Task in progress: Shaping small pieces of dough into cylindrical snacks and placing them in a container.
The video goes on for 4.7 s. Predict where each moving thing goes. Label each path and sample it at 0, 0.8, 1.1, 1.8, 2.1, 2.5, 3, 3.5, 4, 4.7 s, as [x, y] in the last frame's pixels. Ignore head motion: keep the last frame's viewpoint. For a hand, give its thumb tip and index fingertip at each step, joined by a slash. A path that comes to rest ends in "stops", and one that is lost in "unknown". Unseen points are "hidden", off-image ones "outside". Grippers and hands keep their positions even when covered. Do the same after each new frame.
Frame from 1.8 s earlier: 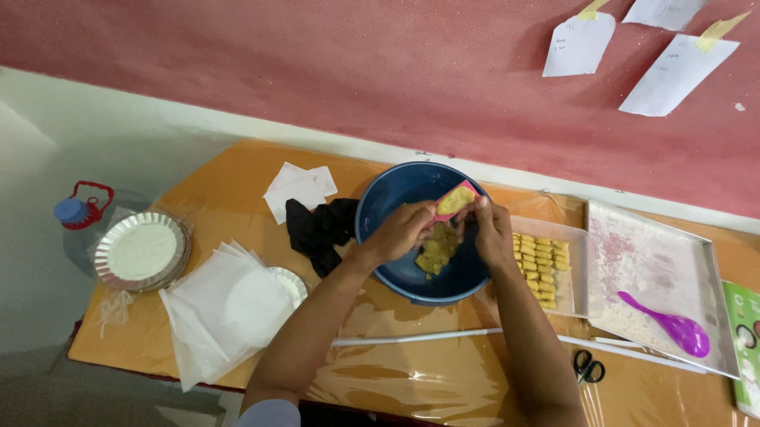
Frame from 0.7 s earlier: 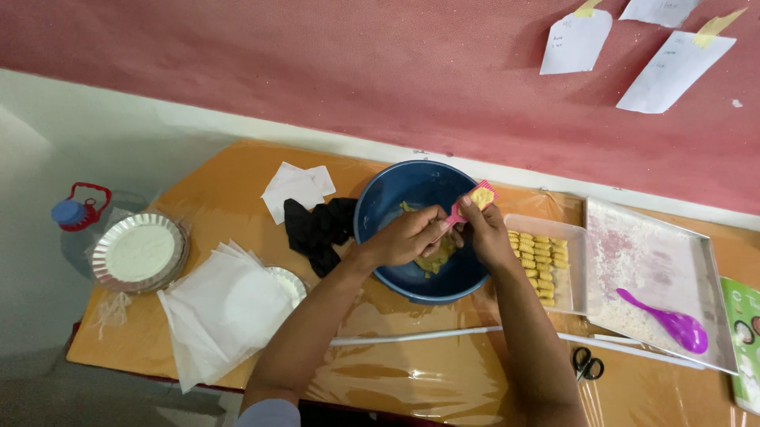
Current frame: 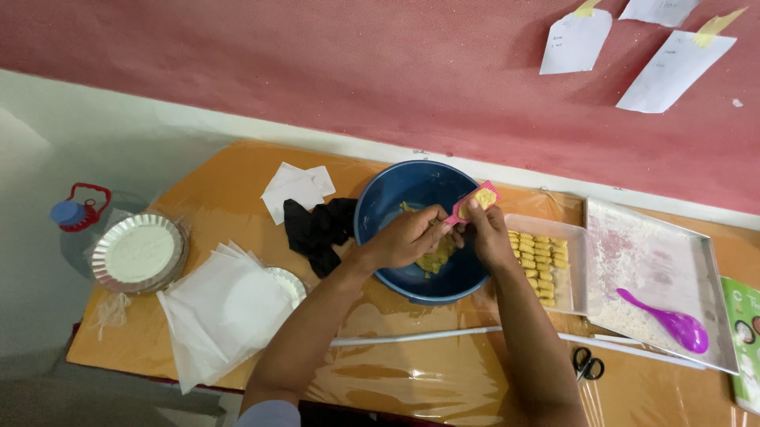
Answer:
right hand: [471, 199]/[460, 223] [456, 203]/[460, 234] [473, 200]/[461, 234] [459, 205]/[456, 233] [469, 202]/[461, 224] [471, 199]/[463, 222] [470, 200]/[466, 226] [469, 202]/[463, 223] [484, 195]/[468, 220] [479, 193]/[483, 209]

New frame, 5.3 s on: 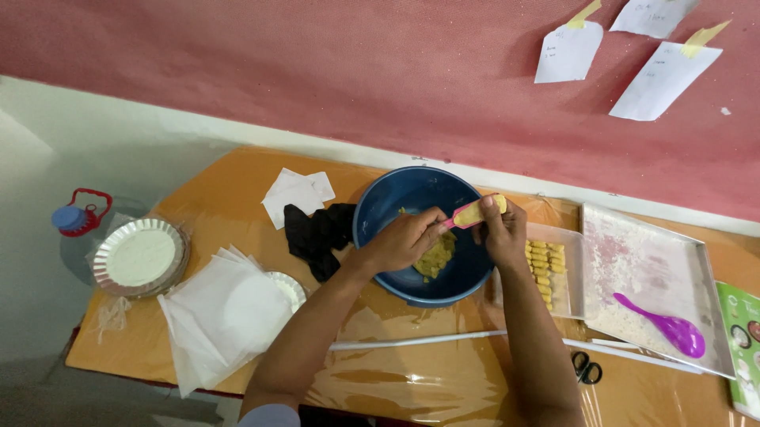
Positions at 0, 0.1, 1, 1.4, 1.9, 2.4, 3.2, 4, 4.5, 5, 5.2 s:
pink ridged dough paddle: [474, 212] [473, 213] [469, 210] [472, 218] [475, 221] [478, 224] [442, 169] [473, 215] [470, 210] stops
small piece of yellow dough: [480, 210] [480, 210] [477, 208] [476, 217] [477, 221] [483, 223] [444, 166] [476, 213] [474, 208] stops
left hand: [444, 221]/[446, 233] [443, 222]/[445, 235] [441, 221]/[444, 230] [445, 223]/[446, 237] [443, 224]/[445, 237] [442, 226]/[445, 241] [417, 193]/[428, 203] [437, 221]/[447, 239] [436, 216]/[443, 234] stops
right hand: [487, 195]/[473, 216] [487, 195]/[476, 216] [493, 193]/[480, 204] [493, 199]/[492, 202] [498, 206]/[499, 220] [513, 200]/[495, 228] [443, 217]/[446, 223] [483, 220]/[488, 228] [481, 208]/[478, 217] [479, 205]/[472, 228] [477, 204]/[473, 227]

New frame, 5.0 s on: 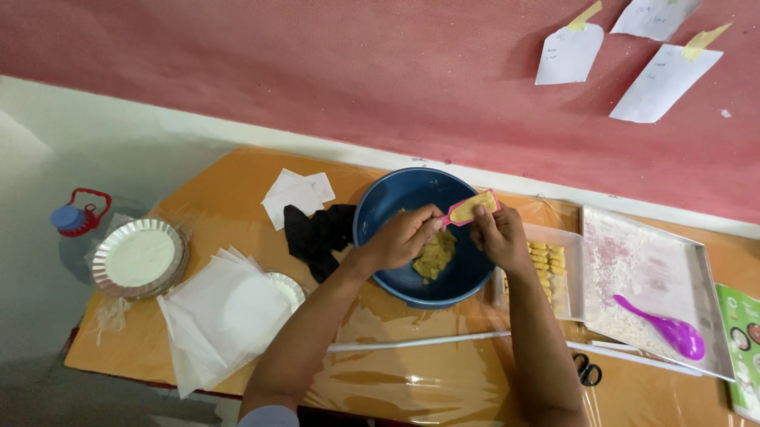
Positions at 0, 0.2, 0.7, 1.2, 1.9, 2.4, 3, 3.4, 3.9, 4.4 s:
right hand: [479, 205]/[472, 229] [477, 205]/[473, 228] [473, 210]/[472, 232] [464, 214]/[468, 240] [491, 201]/[480, 218] [496, 200]/[480, 217] [497, 200]/[480, 218] [501, 198]/[478, 217] [487, 197]/[472, 210] [492, 197]/[470, 211]

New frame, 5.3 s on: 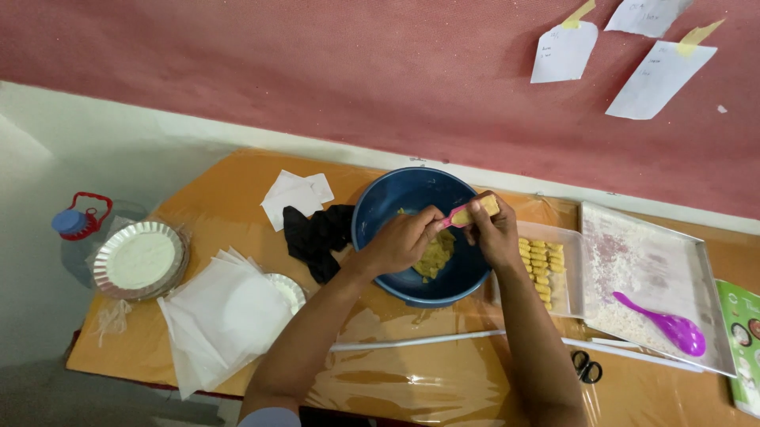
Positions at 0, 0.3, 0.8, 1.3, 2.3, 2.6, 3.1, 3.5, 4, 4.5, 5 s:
right hand: [474, 201]/[468, 211] [478, 201]/[465, 221] [477, 204]/[463, 224] [467, 209]/[464, 233] [457, 214]/[458, 237] [462, 213]/[462, 229] [443, 218]/[503, 167] [451, 215]/[506, 167] [448, 216]/[508, 163] [469, 209]/[514, 163] [453, 224]/[511, 162]

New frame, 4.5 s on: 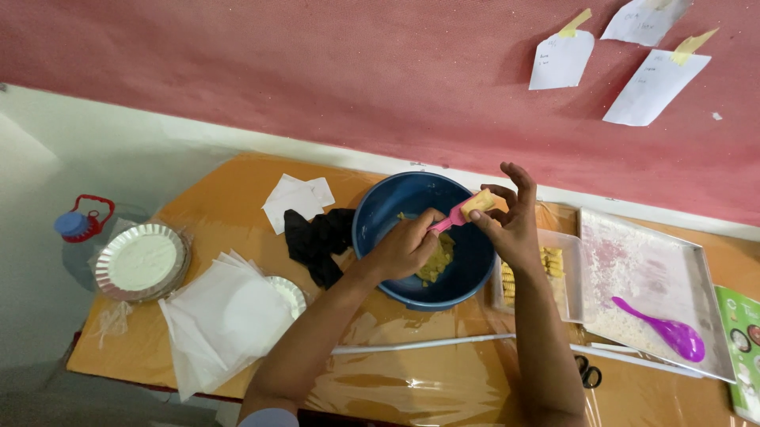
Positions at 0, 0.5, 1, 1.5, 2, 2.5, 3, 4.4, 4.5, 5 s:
small piece of yellow dough: [479, 204] [483, 211] [483, 210] [483, 207] [475, 199] [481, 203] [485, 202] [491, 195] [495, 193] [598, 201]
right hand: [468, 213]/[512, 168] [452, 228]/[509, 167] [469, 224]/[522, 165] [480, 212]/[509, 184] [465, 212]/[481, 204] [473, 211]/[497, 203] [490, 203]/[504, 203] [486, 199]/[495, 189] [492, 199]/[502, 186] [591, 213]/[592, 205]

